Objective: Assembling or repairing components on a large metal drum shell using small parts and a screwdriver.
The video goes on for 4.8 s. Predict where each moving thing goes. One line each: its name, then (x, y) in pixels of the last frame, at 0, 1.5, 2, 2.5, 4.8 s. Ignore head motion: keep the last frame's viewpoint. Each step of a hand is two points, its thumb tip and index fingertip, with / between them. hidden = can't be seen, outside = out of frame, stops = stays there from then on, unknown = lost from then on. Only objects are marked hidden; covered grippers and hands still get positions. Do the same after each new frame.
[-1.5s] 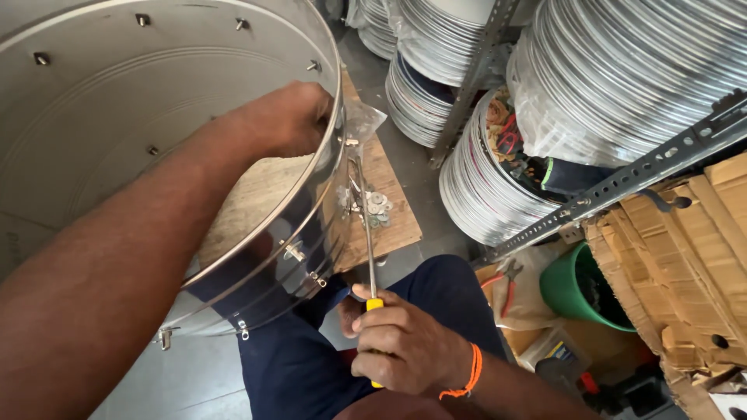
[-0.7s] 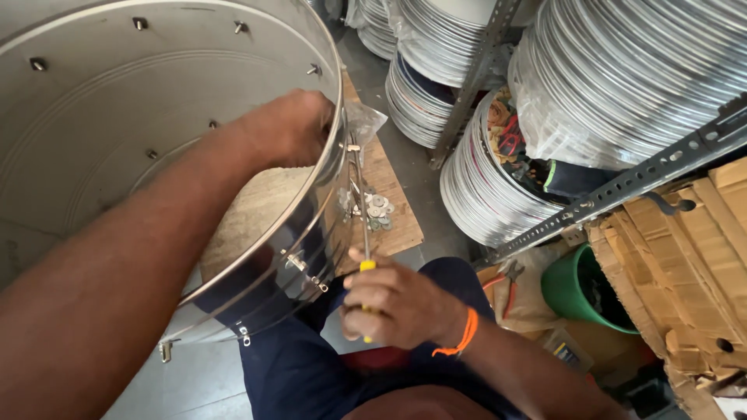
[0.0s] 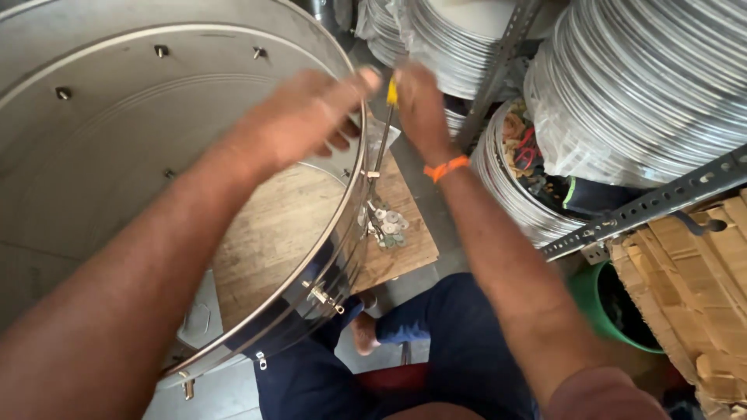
yellow-handled screwdriver: (390, 111) (370, 77) (378, 217) (371, 270) hidden
left hand: (370, 87)/(365, 114) (345, 120)/(346, 156) (371, 134)/(352, 146) (373, 125)/(351, 138) unknown
right hand: (400, 85)/(396, 75) (387, 62)/(365, 26) (381, 234)/(385, 230) (372, 315)/(368, 341) unknown

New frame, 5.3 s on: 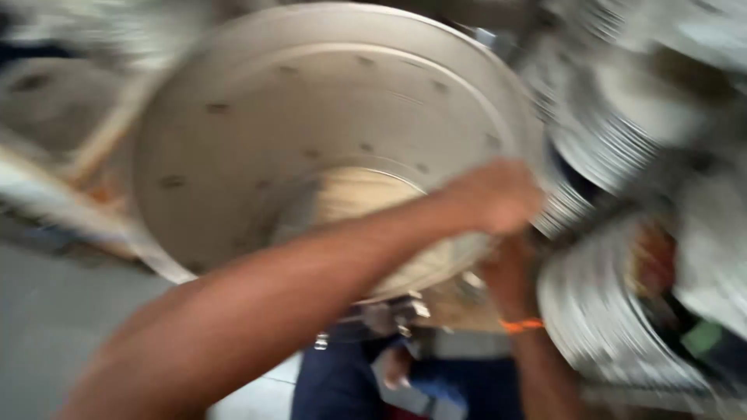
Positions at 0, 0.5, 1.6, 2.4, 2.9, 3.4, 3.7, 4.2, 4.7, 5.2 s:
large metal drum shell: (336, 163) (336, 163) (336, 163) (336, 163) (336, 163) (336, 163) (336, 163) (336, 163) (336, 163) (366, 174)
yellow-handled screwdriver: hidden (475, 279) (487, 301) (556, 183) (580, 131) (582, 134) (577, 128) (571, 114) outside (607, 388)
metal eye bolt lug: hidden (499, 216) (513, 210) (522, 211) (530, 212) (532, 213) (531, 210) (522, 208) (499, 219) (499, 219)
left hand: (535, 203)/(521, 207) (544, 177)/(516, 184) (553, 150)/(520, 163) (530, 184)/(509, 185) (517, 176)/(509, 184) (509, 181)/(505, 178) (512, 178)/(506, 179) (514, 170)/(504, 175) (518, 164)/(497, 161) (296, 303)/(262, 272)
right hand: (478, 251)/(482, 233) (464, 294)/(465, 303) (447, 351)/(485, 349) (522, 181)/(555, 174) (610, 47)/(584, 95) (610, 51)/(587, 93) (609, 43)/(588, 89) (608, 28)/(580, 74) outside (606, 327)/(588, 334)

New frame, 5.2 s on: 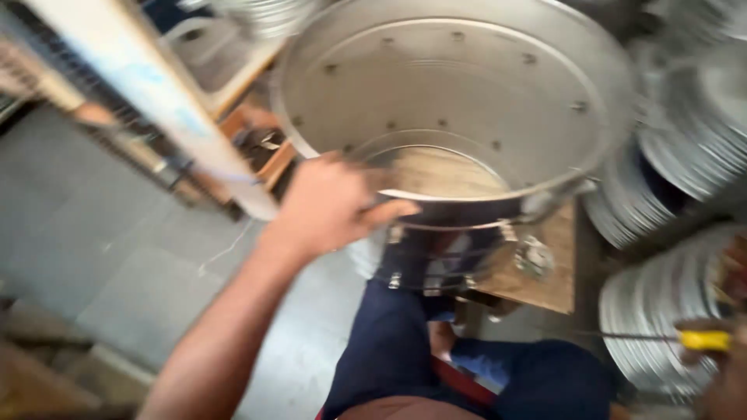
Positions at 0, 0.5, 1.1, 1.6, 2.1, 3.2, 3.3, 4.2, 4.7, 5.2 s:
large metal drum shell: (453, 128) (409, 109) (487, 101) stops
yellow-handled screwdriver: (679, 338) (717, 308) outside outside (663, 285) (549, 299) (549, 296) (685, 155) (623, 139) (517, 259)
metal eye bolt lug: (507, 230) (507, 230) (507, 230) (507, 230) (507, 230) (507, 230) (586, 182) (603, 182) (547, 198) (550, 198)
left hand: (409, 215)/(375, 190) (523, 178)/(484, 182) (546, 145)/(522, 151) (543, 168)/(552, 167) (555, 174)/(563, 170) (564, 176)/(570, 170) (566, 178)/(572, 170) (558, 182)/(565, 174) (555, 178)/(561, 175) (555, 180)/(557, 174)
right hand: (685, 281)/(662, 290) outside outside outside (650, 304)/(675, 308) (517, 333)/(520, 321) (517, 329)/(521, 318) (638, 162)/(714, 120) (654, 120)/(652, 108) (517, 276)/(505, 280)

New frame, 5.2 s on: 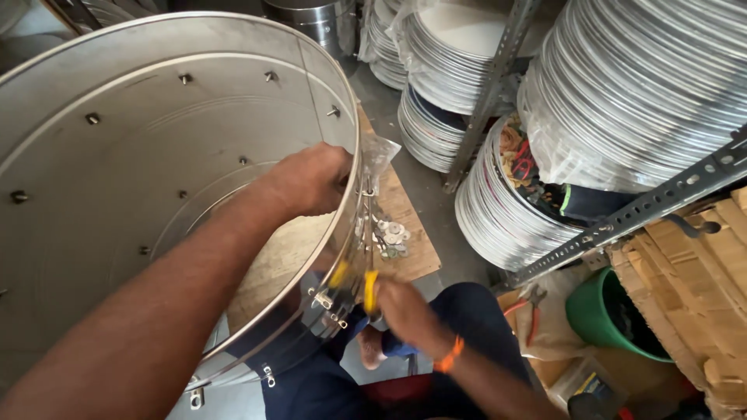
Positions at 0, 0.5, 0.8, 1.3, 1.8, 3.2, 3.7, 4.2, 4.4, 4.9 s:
yellow-handled screwdriver: (371, 271) (359, 289) (349, 285) (340, 157) (376, 98) (363, 292) (361, 294) (340, 313) (343, 197) (371, 77)
metal eye bolt lug: (369, 194) (365, 191) (364, 189) (367, 192) (368, 194) (365, 193) (363, 185) (349, 199) (358, 198) (366, 197)
left hand: (346, 195)/(346, 185) (350, 193)/(349, 183) (354, 193)/(353, 182) (353, 192)/(361, 174) (347, 191)/(342, 184) (365, 152)/(348, 160) (375, 143)/(363, 150) (345, 128)/(340, 166) (360, 184)/(356, 178) (341, 154)/(340, 181)
right hand: (379, 289)/(373, 296) (358, 364)/(345, 358) (335, 350)/(327, 327) (321, 170)/(347, 115) (370, 56)/(369, 64) (358, 321)/(357, 347) (342, 362)/(355, 354) (319, 353)/(319, 296) (308, 199)/(325, 165) (354, 9)/(346, 6)

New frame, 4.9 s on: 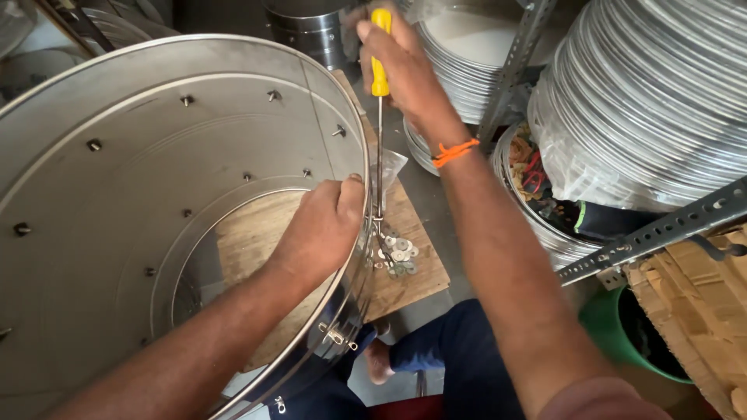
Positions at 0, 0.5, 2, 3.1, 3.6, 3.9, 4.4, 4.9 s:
large metal drum shell: (187, 222) (187, 222) (187, 222) (187, 222) (187, 222) (140, 259) (146, 277) (170, 259)
yellow-handled screwdriver: (381, 98) (384, 147) (376, 278) (439, 288) (494, 278) (489, 272) (538, 277) (527, 291)
metal eye bolt lug: (377, 218) (376, 226) (372, 227) (364, 227) (364, 227) (364, 227) hidden hidden
left hand: (352, 177)/(350, 202) (377, 202)/(353, 216) (371, 175)/(354, 181) (382, 170)/(356, 172) (181, 407)/(148, 352) (208, 385)/(143, 412) (312, 300)/(277, 328) (353, 225)/(363, 209)
right hand: (362, 32)/(354, 29) (396, 110)/(391, 100) (369, 304)/(376, 295) (437, 309)/(435, 306) (513, 298)/(508, 288) (512, 281)/(517, 270) (585, 277)/(588, 252) (602, 322)/(622, 271)

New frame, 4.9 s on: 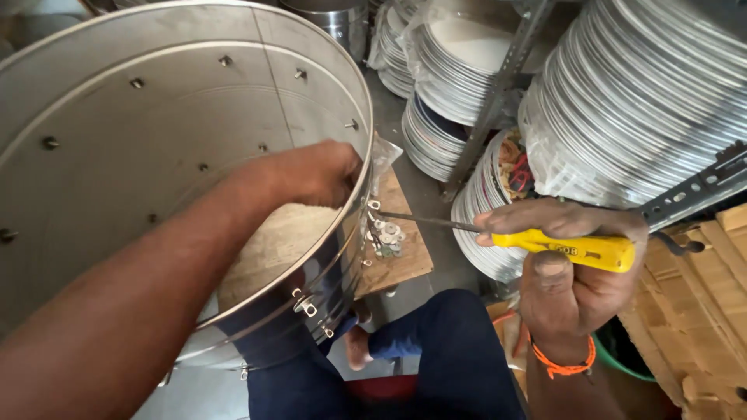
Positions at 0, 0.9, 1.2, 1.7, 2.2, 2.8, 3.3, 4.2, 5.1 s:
yellow-handled screwdriver: (496, 236) (412, 167) (400, 114) (380, 245) (341, 309) (377, 100) (402, 142) (375, 306) (358, 309)
metal eye bolt lug: (373, 205) (373, 206) (375, 211) (380, 201) (369, 206) (372, 216) (401, 211) (403, 203) (377, 207)
left hand: (344, 197)/(354, 184) (349, 203)/(356, 196) (343, 206)/(353, 199) (352, 203)/(352, 194) (354, 205)/(354, 195) (357, 211)/(358, 201) (366, 225)/(370, 218) (369, 211)/(374, 210) (367, 212)/(363, 204)
right hand: (555, 254)/(575, 220) (400, 174)/(403, 143) (400, 76)/(409, 54) (390, 254)/(396, 235) (336, 361)/(333, 343) (369, 104)/(376, 87) (418, 145)/(403, 116) (371, 343)/(364, 358) (330, 359)/(369, 336)

